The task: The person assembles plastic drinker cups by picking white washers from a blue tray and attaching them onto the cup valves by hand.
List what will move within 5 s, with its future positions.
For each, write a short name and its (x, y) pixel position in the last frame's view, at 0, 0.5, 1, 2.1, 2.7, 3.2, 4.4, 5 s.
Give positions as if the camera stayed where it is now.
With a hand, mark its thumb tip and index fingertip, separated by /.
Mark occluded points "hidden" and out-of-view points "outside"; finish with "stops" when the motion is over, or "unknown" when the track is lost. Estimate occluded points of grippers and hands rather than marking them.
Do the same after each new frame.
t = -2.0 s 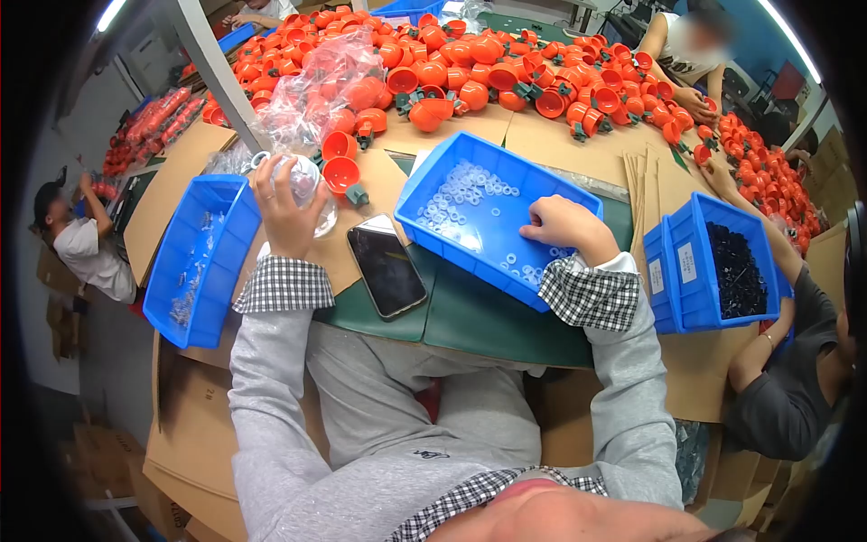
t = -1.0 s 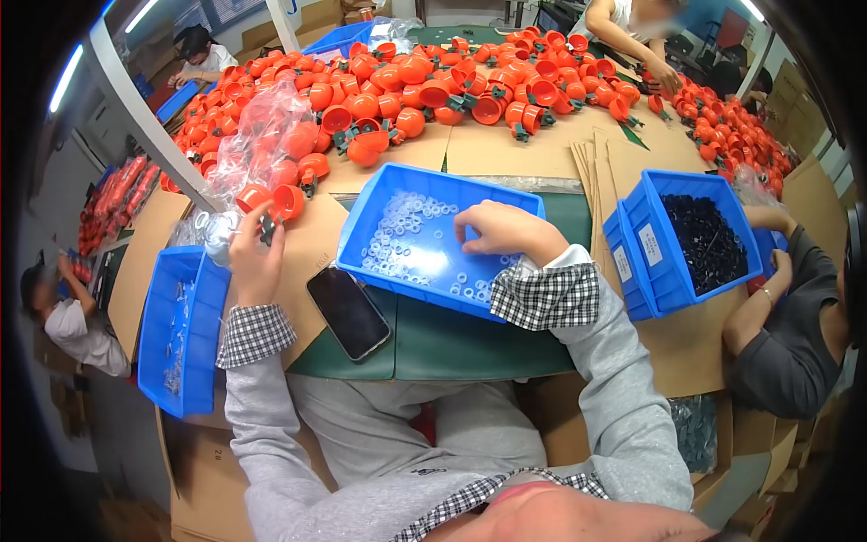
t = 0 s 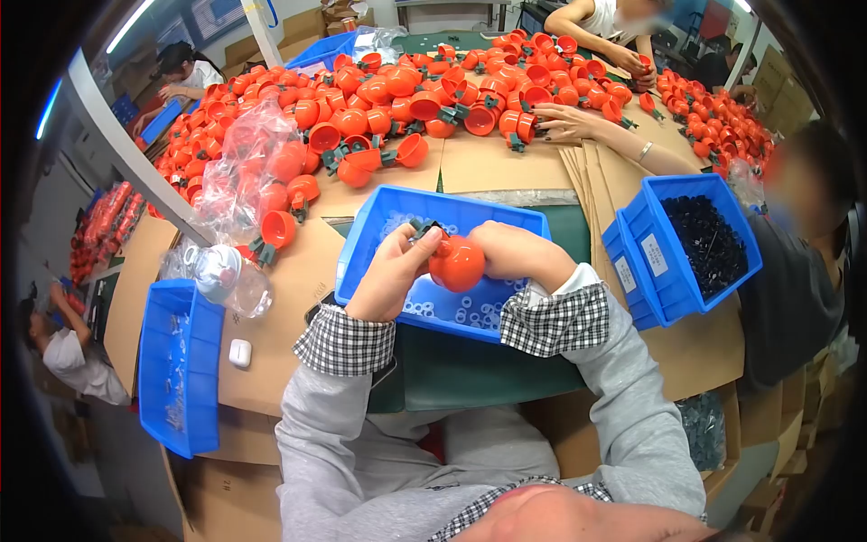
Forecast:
orange drinker cup with green valve: (455, 262) (431, 279) (439, 294) (431, 267) (441, 271) (432, 272) (421, 275) (421, 275)
small white washer: hidden (452, 222) (442, 238) hidden hidden hidden hidden hidden
small black wing nut: hidden hidden hidden hidden hidden hidden (629, 221) (447, 208)
left hand: (435, 229)/(439, 237) (419, 234)/(443, 237) (437, 236)/(447, 260) (434, 236)/(426, 222) (436, 241)/(429, 215) (418, 224)/(422, 213) (415, 227)/(432, 218) (426, 233)/(436, 221)
right hand: (475, 267)/(472, 259) (456, 213)/(449, 212) (442, 238)/(439, 239) (699, 238)/(700, 236) (696, 240)/(689, 222) (665, 216)/(654, 210) (642, 231)/(634, 217) (452, 217)/(447, 203)

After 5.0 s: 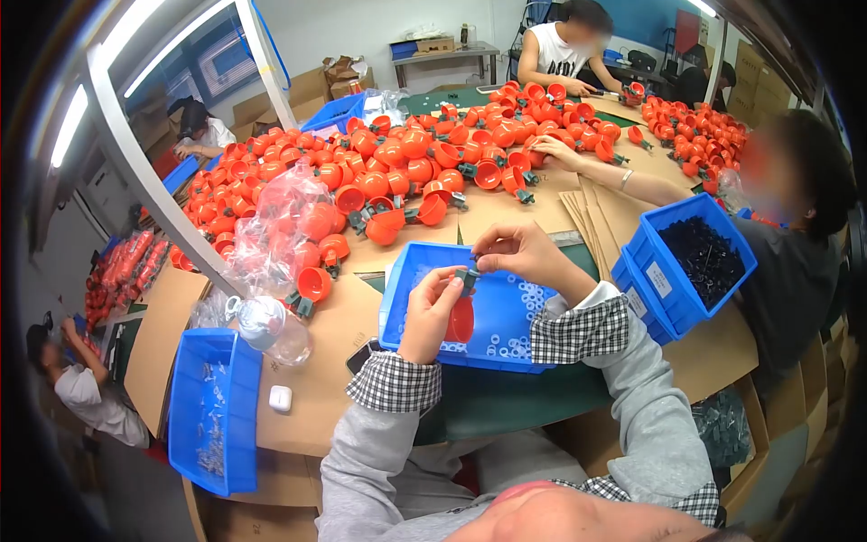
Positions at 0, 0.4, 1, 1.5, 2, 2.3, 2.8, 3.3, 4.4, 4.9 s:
orange drinker cup with green valve: (459, 316) (462, 315) (458, 310) (457, 311) (456, 310) (451, 306) (444, 290) (448, 253) (453, 257) (439, 259)
small black wing nut: (475, 257) (482, 268) (482, 267) (482, 264) (483, 261) (481, 260) (481, 254) (503, 222) (509, 220) (501, 229)
left hand: (460, 280)/(466, 270) (463, 282)/(471, 270) (468, 284)/(466, 269) (470, 284)/(466, 269) (466, 284)/(465, 269) (466, 284)/(462, 269) (484, 292)/(442, 264) (435, 259)/(429, 236) (427, 262)/(432, 239) (434, 288)/(409, 238)
right hand: (481, 265)/(475, 253) (494, 274)/(481, 260) (493, 271)/(484, 261) (492, 267)/(483, 259) (490, 273)/(479, 261) (488, 270)/(479, 259) (479, 268)/(476, 262) (500, 228)/(500, 232) (504, 228)/(505, 227) (493, 230)/(494, 241)

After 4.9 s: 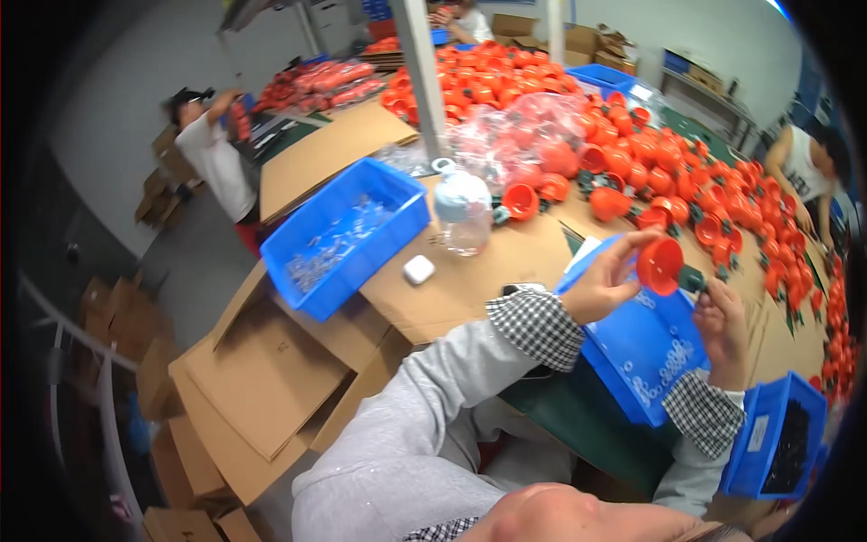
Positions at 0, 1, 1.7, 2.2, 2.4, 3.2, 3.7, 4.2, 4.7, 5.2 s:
small black wing nut: (719, 284) (700, 287) (707, 281) (704, 281) (708, 278) (704, 284) (714, 279) (714, 280) (709, 279) (705, 281)
left hand: (644, 286)/(656, 230) (622, 240)/(636, 293) (652, 272)/(654, 265) (640, 248)/(652, 270) (653, 268)/(652, 244) (635, 241)/(653, 266) (631, 235)/(645, 241) (637, 239)/(649, 233) (658, 284)/(658, 258) (642, 253)/(650, 289)
right hand: (711, 279)/(704, 289) (696, 291)/(698, 285) (700, 285)/(698, 287) (697, 287)/(698, 288) (704, 280)/(702, 287) (700, 287)/(701, 289) (709, 281)/(708, 286) (707, 284)/(708, 287) (704, 282)/(704, 286) (698, 285)/(700, 288)

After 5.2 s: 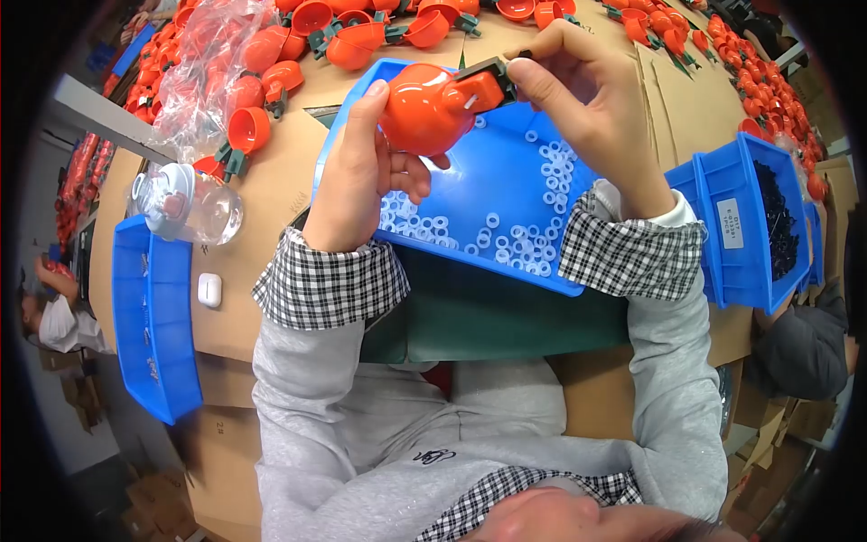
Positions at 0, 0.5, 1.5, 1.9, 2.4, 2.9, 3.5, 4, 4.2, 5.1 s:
orange drinker cup with green valve: (427, 108) (414, 106) (413, 114) (420, 113) (433, 102) (426, 84) (412, 118) (414, 126) (429, 121) (427, 81)
left hand: (372, 83)/(439, 118) (362, 79)/(402, 58) (343, 82)/(402, 76) (360, 83)/(407, 64) (448, 129)/(406, 55) (427, 111)/(390, 39) (410, 126)/(396, 49) (328, 76)/(417, 89) (352, 80)/(425, 100) (419, 109)/(390, 30)
right hand: (512, 68)/(521, 70) (508, 72)/(508, 77) (503, 70)/(504, 74) (499, 68)/(501, 85) (519, 53)/(515, 65) (531, 39)/(527, 50) (507, 73)/(505, 87) (520, 63)/(522, 69) (522, 54)/(521, 57) (537, 39)/(536, 64)

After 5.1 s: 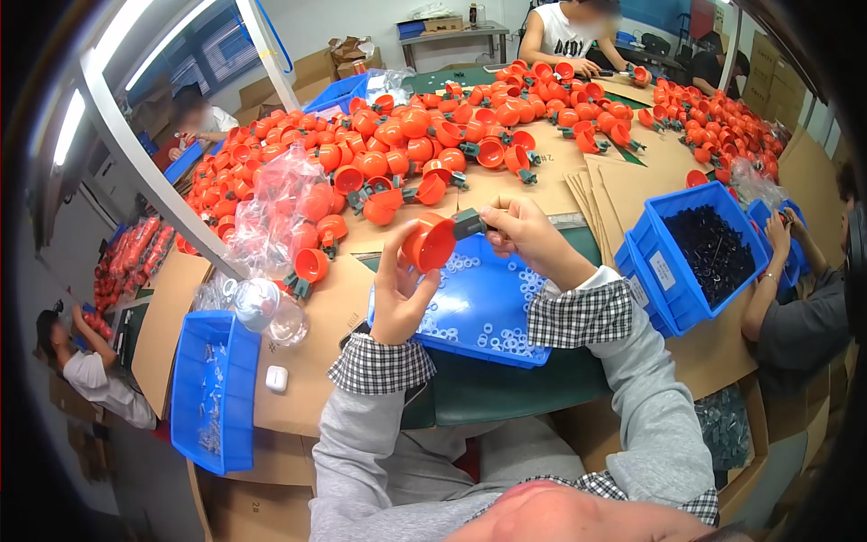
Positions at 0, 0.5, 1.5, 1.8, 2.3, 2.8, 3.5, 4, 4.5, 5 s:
orange drinker cup with green valve: (431, 243) (434, 248) (437, 280) (420, 274) (413, 277) (413, 279) (452, 314) (717, 86) hidden hidden
left hand: (428, 258)/(410, 216) (431, 264)/(415, 220) (423, 254)/(431, 245) (406, 247)/(429, 249) (400, 248)/(424, 253) (400, 249)/(423, 259) (443, 269)/(466, 285) (453, 282)/(463, 285) (453, 287)/(462, 293) (439, 271)/(447, 277)
right hand: (482, 208)/(485, 220) (481, 214)/(488, 224) (471, 231)/(478, 235) (467, 240)/(464, 231) (466, 246)/(475, 245) (463, 255)/(469, 239) (481, 306)/(480, 287) (731, 117)/(720, 121) (446, 254)/(442, 239) (433, 188)/(437, 180)

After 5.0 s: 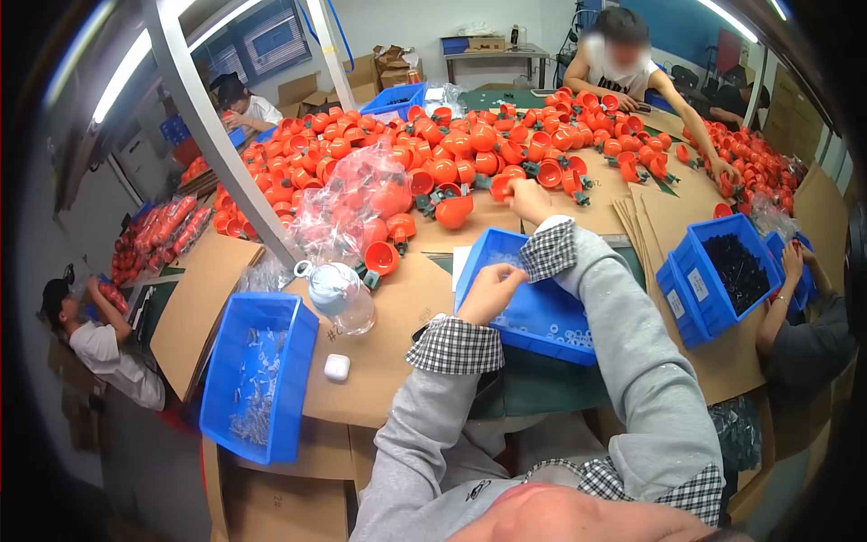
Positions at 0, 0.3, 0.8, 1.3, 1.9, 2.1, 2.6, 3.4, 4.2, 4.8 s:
orange drinker cup with green valve: (503, 187) (507, 239) (519, 267) (517, 278) (520, 296) (527, 298) (530, 295) (521, 279) (529, 296) (525, 281)
left hand: (525, 272)/(527, 278) (497, 238)/(491, 234) (498, 243)/(501, 241) (509, 249)/(504, 242) (525, 259)/(521, 257) (538, 268)/(532, 260) (542, 271)/(532, 260) (544, 270)/(533, 274) (522, 259)/(530, 265) (507, 246)/(521, 244)
right hand: (507, 199)/(509, 192) (518, 248)/(523, 249) (545, 277)/(544, 271) (564, 330)/(559, 324) (547, 271)/(545, 259) (548, 275)/(548, 261) (553, 262)/(549, 254) (553, 270)/(546, 271) (548, 275)/(541, 266) (715, 269)/(717, 260)

